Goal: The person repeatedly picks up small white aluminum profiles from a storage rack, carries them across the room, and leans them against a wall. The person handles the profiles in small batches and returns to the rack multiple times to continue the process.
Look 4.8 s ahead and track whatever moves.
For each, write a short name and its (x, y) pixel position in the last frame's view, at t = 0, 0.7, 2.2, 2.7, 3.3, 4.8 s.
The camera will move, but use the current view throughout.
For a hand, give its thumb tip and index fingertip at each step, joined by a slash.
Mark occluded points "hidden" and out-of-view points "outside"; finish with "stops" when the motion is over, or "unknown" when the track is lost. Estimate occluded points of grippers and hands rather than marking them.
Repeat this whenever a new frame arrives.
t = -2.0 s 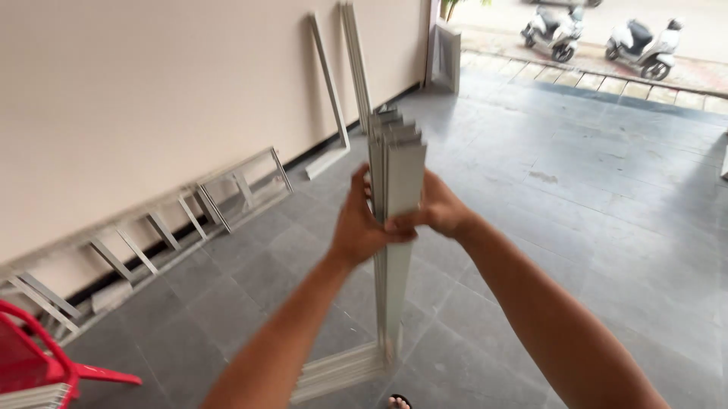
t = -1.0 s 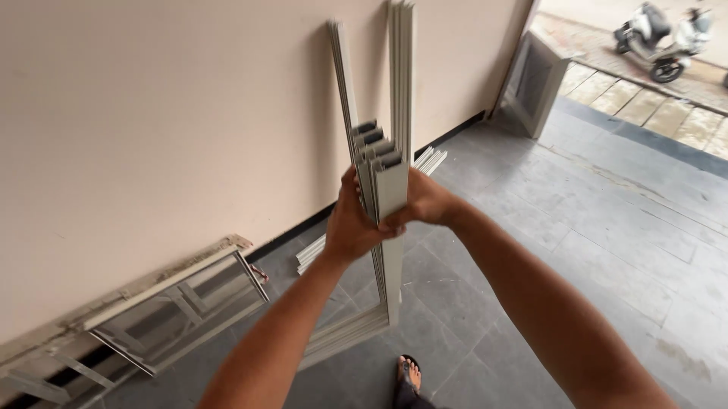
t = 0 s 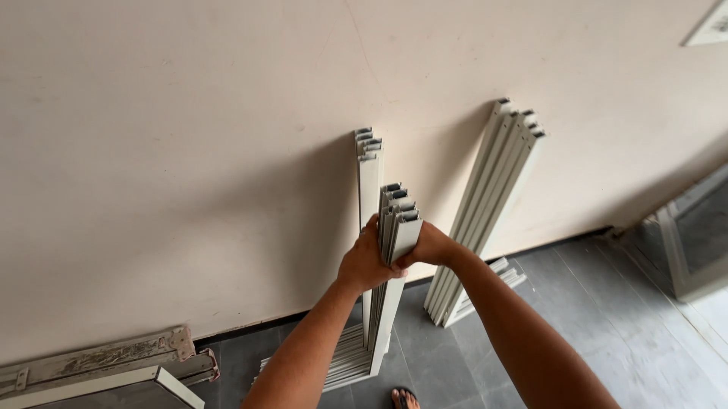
bundle of white L-shaped aluminum profiles: (389, 278) (396, 208) hidden hidden hidden hidden
left hand: (405, 279)/(376, 216) (403, 209)/(368, 170) outside unknown
right hand: (402, 275)/(391, 244) (396, 194)/(392, 150) outside unknown

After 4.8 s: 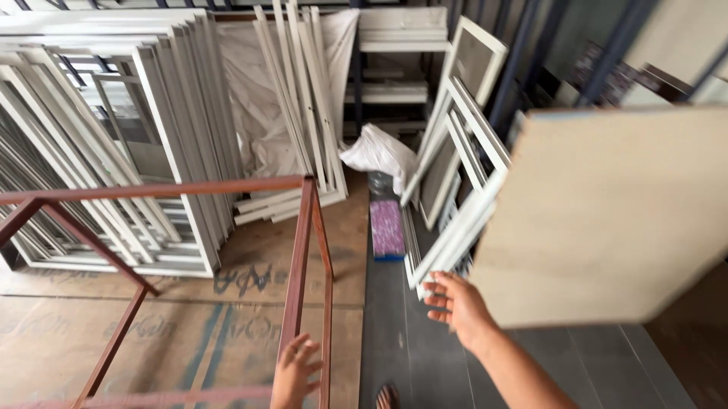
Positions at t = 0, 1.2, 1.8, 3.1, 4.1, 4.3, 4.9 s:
short white L-shaped aluminum profile: hidden (317, 68) (310, 65) (290, 63) (281, 74) stops
left hand: (310, 340)/(309, 333) (291, 82)/(286, 85) (290, 53)/(284, 54) (293, 60)/(282, 58) (274, 61)/(267, 58) stops
right hand: (441, 274)/(431, 276) (348, 67)/(347, 72) (308, 45)/(306, 31) (278, 47)/(281, 42) (291, 37)/(287, 22) (290, 25)/(286, 4) (286, 18)/(287, 7)

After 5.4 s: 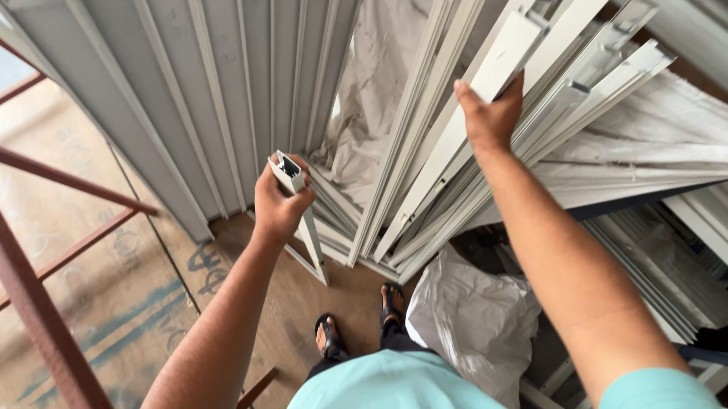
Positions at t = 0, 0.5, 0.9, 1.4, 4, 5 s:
short white L-shaped aluminum profile: (306, 225) (300, 232) (301, 230) (299, 237) (229, 303) (224, 289)
pair of white L-shaped aluminum profiles: (449, 148) (449, 153) (427, 141) (431, 145) (369, 223) (246, 264)
left hand: (307, 192)/(302, 171) (301, 200)/(296, 180) (302, 200)/(298, 180) (303, 206)/(298, 188) (225, 271)/(218, 242) (228, 258)/(218, 224)
right hand: (455, 87)/(495, 60) (466, 85)/(505, 56) (431, 67)/(479, 35) (438, 62)/(493, 24) (332, 129)/(366, 86) (228, 231)/(263, 205)

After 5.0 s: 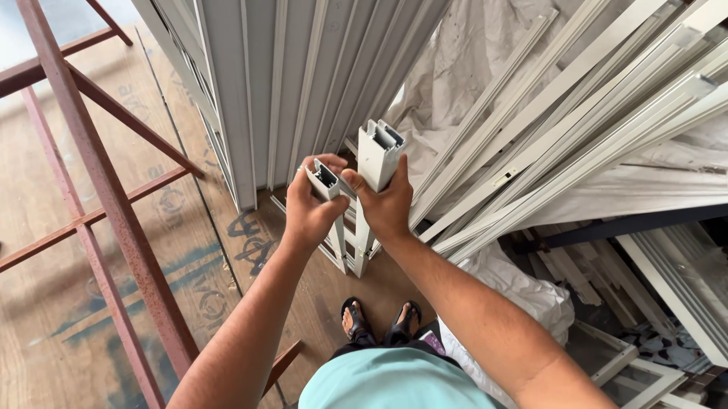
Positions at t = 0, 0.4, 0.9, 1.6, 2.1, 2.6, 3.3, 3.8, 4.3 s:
short white L-shaped aluminum profile: (334, 227) (339, 228) (364, 214) (380, 193) (395, 189) (396, 188) (401, 191) (402, 190) (388, 197)
pair of white L-shaped aluminum profiles: (369, 204) (361, 210) (377, 200) (397, 181) (406, 175) (408, 178) (411, 174) (412, 174) (400, 185)
white L-shaped aluminum profile with latch slot: (546, 139) (546, 139) (546, 139) (546, 139) (546, 139) (561, 130) (573, 114) (556, 107) (533, 117)
left hand: (343, 198)/(340, 165) (351, 207)/(349, 153) (386, 197)/(365, 147) (405, 173)/(379, 154) (409, 164)/(381, 145) (412, 168)/(386, 149) (417, 167)/(391, 146) (419, 167)/(391, 145) (406, 175)/(379, 154)
right hand: (349, 172)/(376, 156) (353, 180)/(372, 155) (392, 180)/(377, 137) (517, 102)/(524, 89) (637, 96)/(642, 94) (673, 31)/outside outside outside outside

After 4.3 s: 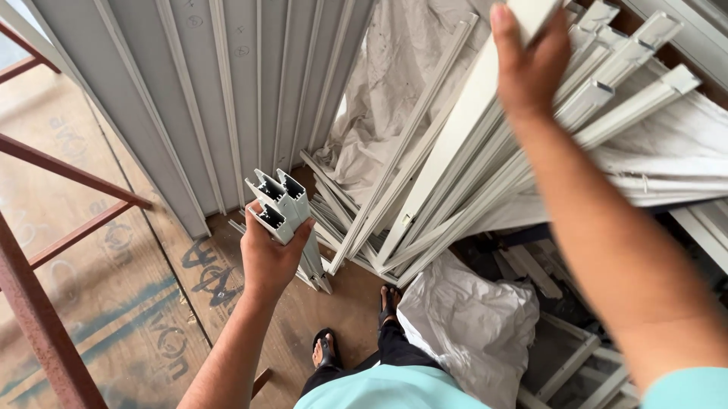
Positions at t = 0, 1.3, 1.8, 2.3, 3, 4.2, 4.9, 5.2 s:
short white L-shaped aluminum profile: (291, 244) (227, 308) (216, 308) (159, 360) (164, 359) (262, 306) (321, 256) (328, 245)
pair of white L-shaped aluminum profiles: (304, 229) (243, 290) (234, 292) (177, 339) (181, 338) (274, 286) (335, 241) (343, 232)
white L-shaped aluminum profile with latch slot: (457, 131) hidden hidden (384, 198) (294, 251) (308, 243) (347, 222) (348, 218)
left hand: (309, 219)/(277, 200) (253, 283)/(224, 257) (241, 284)/(213, 257) (188, 343)/(168, 316) (199, 340)/(175, 313) (281, 278)/(258, 253) (343, 242)/(347, 213) (344, 232)/(346, 203)

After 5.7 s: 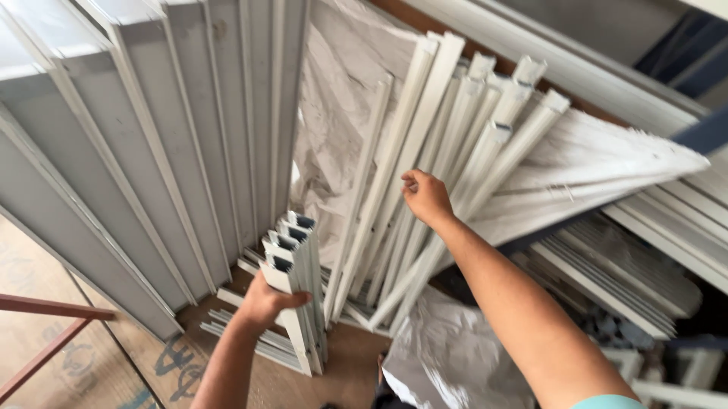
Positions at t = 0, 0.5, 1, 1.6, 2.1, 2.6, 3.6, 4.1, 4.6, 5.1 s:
short white L-shaped aluminum profile: (293, 318) (290, 288) (292, 278) (290, 288) (291, 296) (280, 313) (240, 391) outside outside outside
pair of white L-shaped aluminum profiles: (304, 295) (298, 271) (299, 262) (299, 268) (302, 274) (289, 292) (253, 365) (230, 398) (223, 401) (237, 381)
white L-shaped aluminum profile with latch slot: (313, 284) (307, 257) (308, 248) (310, 252) (311, 258) (299, 276) (265, 347) (244, 377) (234, 377) (250, 354)
long white L-shaped aluminum profile: (412, 148) (400, 150) (393, 151) (397, 157) (388, 161) (386, 168) hidden hidden (340, 237) (334, 269)
left hand: (305, 300)/(302, 267) (306, 284)/(299, 248) (310, 279)/(303, 235) (311, 285)/(304, 239) (312, 293)/(303, 246) (296, 316)/(288, 270) (256, 397)/(254, 342) outside/(233, 360) outside/(231, 364) outside/(241, 348)
right hand: (405, 186)/(404, 177) (382, 141)/(386, 125) (394, 137)/(396, 131) (416, 71)/(417, 41) (405, 60)/(414, 32) (377, 132)/(384, 125) unknown

